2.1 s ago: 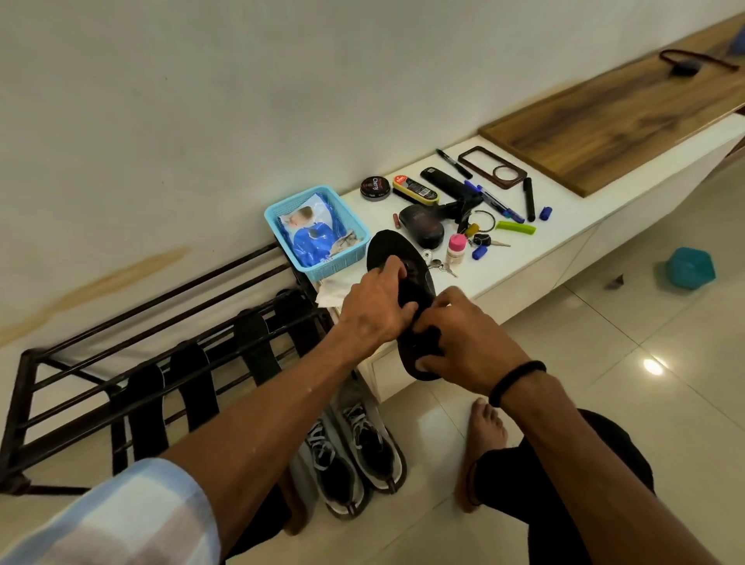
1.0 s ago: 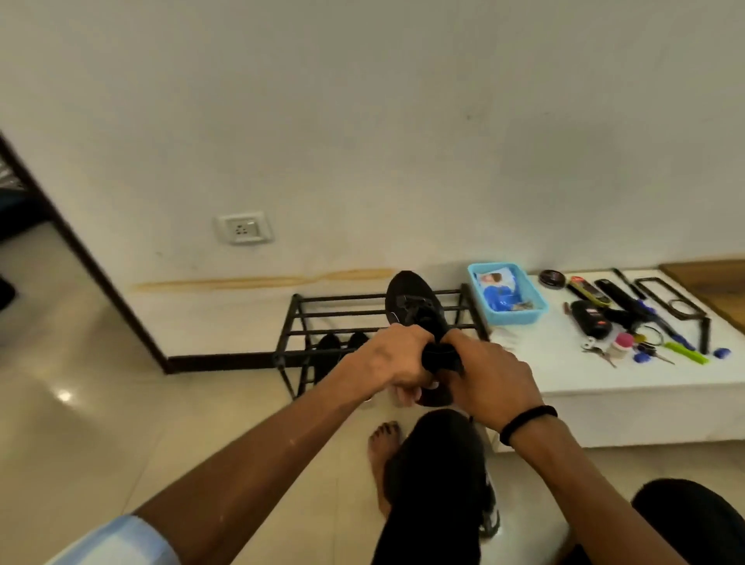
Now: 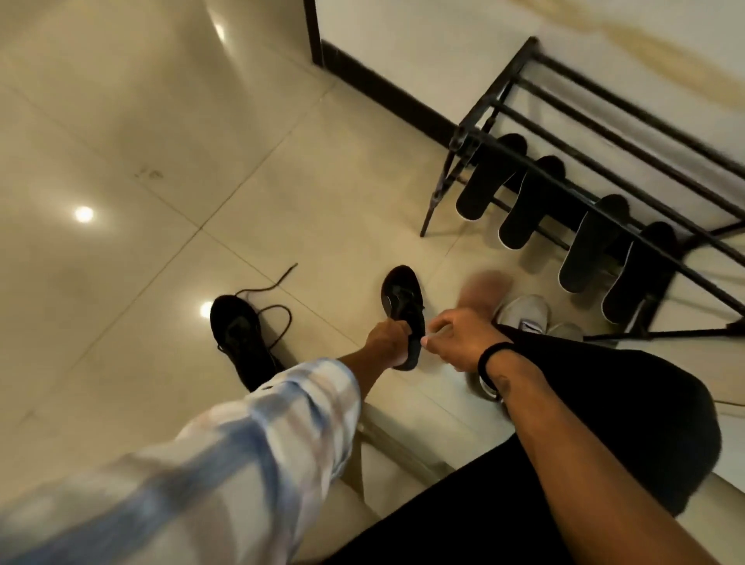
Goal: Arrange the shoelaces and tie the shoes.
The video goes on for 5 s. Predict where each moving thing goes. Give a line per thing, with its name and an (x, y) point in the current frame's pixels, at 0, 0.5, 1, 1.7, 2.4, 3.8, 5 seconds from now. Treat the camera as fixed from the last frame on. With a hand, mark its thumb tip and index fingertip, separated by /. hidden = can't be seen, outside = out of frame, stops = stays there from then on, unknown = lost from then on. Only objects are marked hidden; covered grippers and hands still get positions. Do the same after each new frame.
black lace-up shoe: (405, 315) (396, 329) (396, 329) (396, 329) hidden hidden hidden
black lace-up shoe: (246, 346) (246, 346) (243, 343) (367, 340) outside outside outside
left hand: (404, 350)/(405, 335) (386, 381)/(375, 388) (304, 382)/(280, 378) (366, 344)/(362, 309) outside outside outside
right hand: (419, 339)/(427, 328) (378, 337)/(386, 321) (342, 358)/(343, 347) (392, 301)/(396, 307) outside outside outside

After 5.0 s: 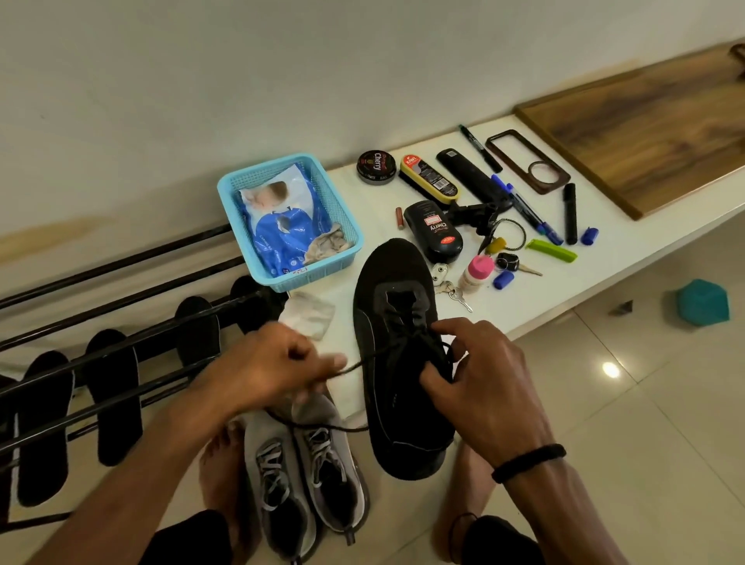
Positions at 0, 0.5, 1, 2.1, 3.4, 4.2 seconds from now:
left hand: (345, 358)/(319, 389) (393, 335)/(406, 323) (393, 318)/(399, 323) (391, 314)/(394, 317) (386, 311)/(394, 306) (389, 374)/(360, 377)
right hand: (417, 359)/(427, 321) (428, 335)/(414, 326) (429, 324)/(419, 324) (435, 314)/(423, 315) (424, 309)/(414, 303) (395, 380)/(399, 359)

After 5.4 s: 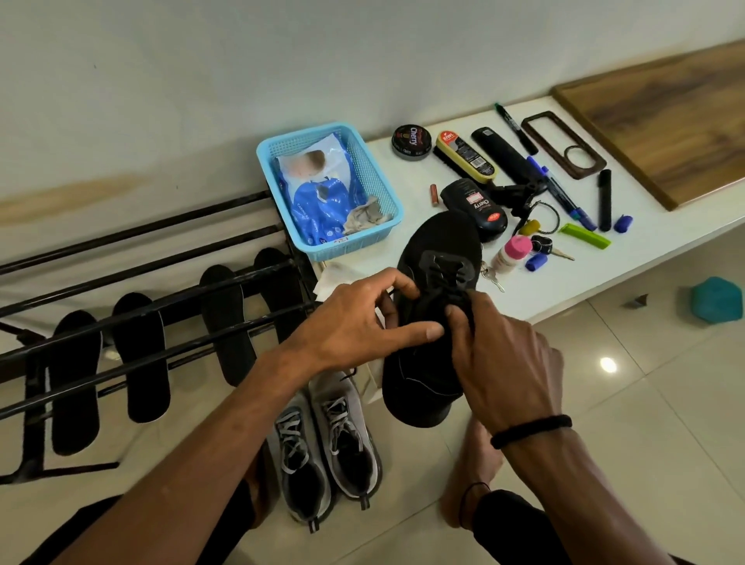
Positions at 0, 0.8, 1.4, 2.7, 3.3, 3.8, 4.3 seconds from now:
black lace-up shoe: (431, 317) (441, 312) (442, 316) outside (531, 507) (488, 402) (486, 399)
left hand: (437, 324)/(418, 296) (432, 275)/(439, 282) (412, 275)/(418, 283) unknown
right hand: (449, 310)/(464, 306) (464, 301)/(480, 299) (508, 302)/(516, 291) unknown

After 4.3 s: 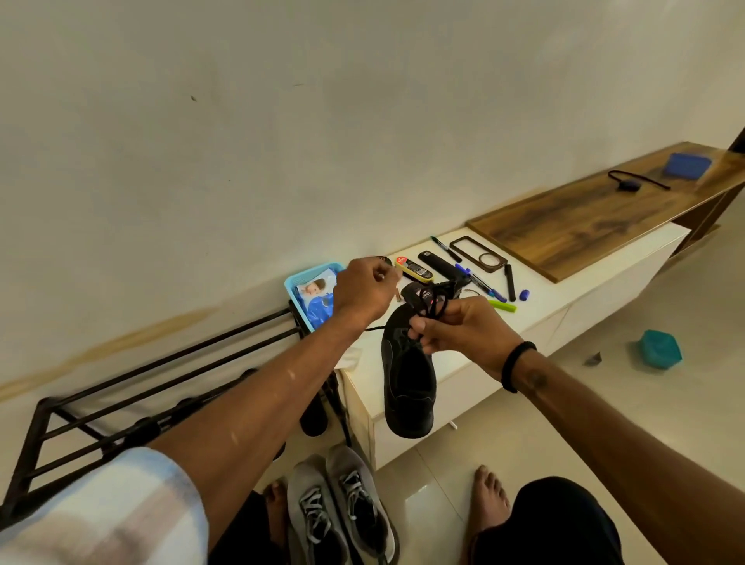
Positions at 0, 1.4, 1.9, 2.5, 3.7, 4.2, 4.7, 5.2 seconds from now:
left hand: (403, 266)/(397, 276) (412, 351)/(411, 342) (415, 351)/(411, 341) (405, 350)/(409, 341) (407, 352)/(404, 340) (403, 354)/(403, 342) (402, 358)/(400, 340) (418, 372)/(408, 323)
right hand: (420, 325)/(414, 324) (407, 384)/(410, 388) (415, 372)/(428, 368) (405, 367)/(413, 363) (398, 377)/(413, 370) (406, 369)/(407, 357) (412, 435)/(412, 387) (406, 422)/(413, 388)

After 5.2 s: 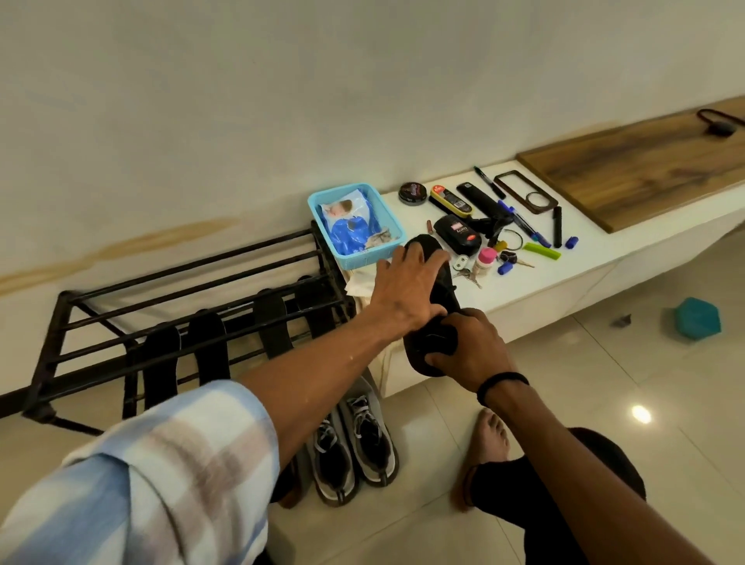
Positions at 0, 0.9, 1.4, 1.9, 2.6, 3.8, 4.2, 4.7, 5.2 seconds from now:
black lace-up shoe: (431, 306) (448, 302) (448, 303) (305, 441) outside outside outside hidden hidden
left hand: (448, 310)/(444, 256) (452, 316)/(451, 267) (427, 299)/(447, 252) (333, 420)/(359, 361) outside outside outside (193, 427)/(204, 388) (314, 434)/(327, 412)
right hand: (428, 358)/(440, 326) (434, 356)/(446, 321) (427, 354)/(440, 333) (331, 429)/(348, 375) outside outside outside (182, 422)/(183, 421) (349, 427)/(350, 424)

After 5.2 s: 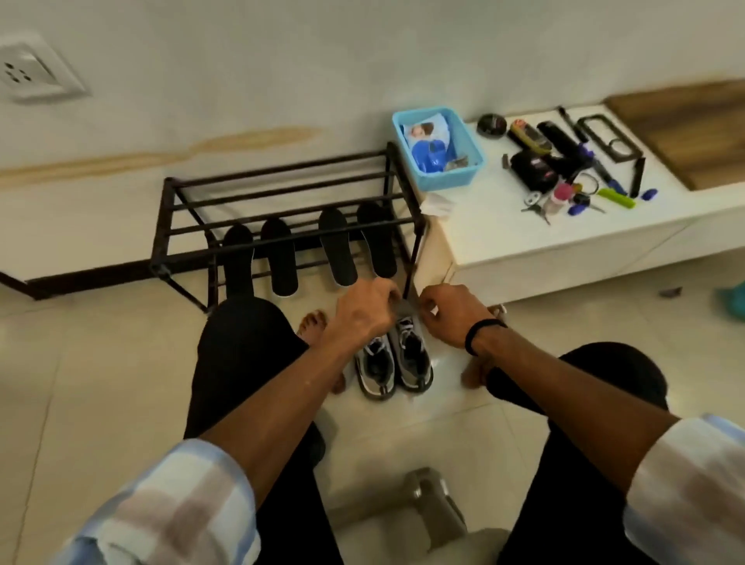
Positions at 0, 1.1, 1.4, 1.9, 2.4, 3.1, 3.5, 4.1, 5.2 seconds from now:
grey sneaker with white laces: (374, 355) (371, 333) (363, 352) (326, 249) (309, 176) (328, 164) (328, 167) (291, 183) hidden
grey sneaker with white laces: (411, 347) (408, 330) (416, 345) (442, 269) (383, 163) (377, 159) (377, 160) (344, 168) hidden
left hand: (390, 316)/(401, 301) (396, 397)/(378, 379) (373, 339)/(378, 337) (326, 254)/(335, 238) (308, 183)/(317, 179) (339, 208)/(354, 200) (341, 228)/(353, 207) (259, 285)/(261, 276) (297, 491)/(293, 488)
right hand: (423, 312)/(422, 312) (421, 363)/(415, 364) (417, 335)/(420, 332) (457, 252)/(453, 247) (395, 159)/(397, 160) (397, 221)/(389, 205) (382, 214)/(379, 192) (276, 253)/(279, 240) unknown

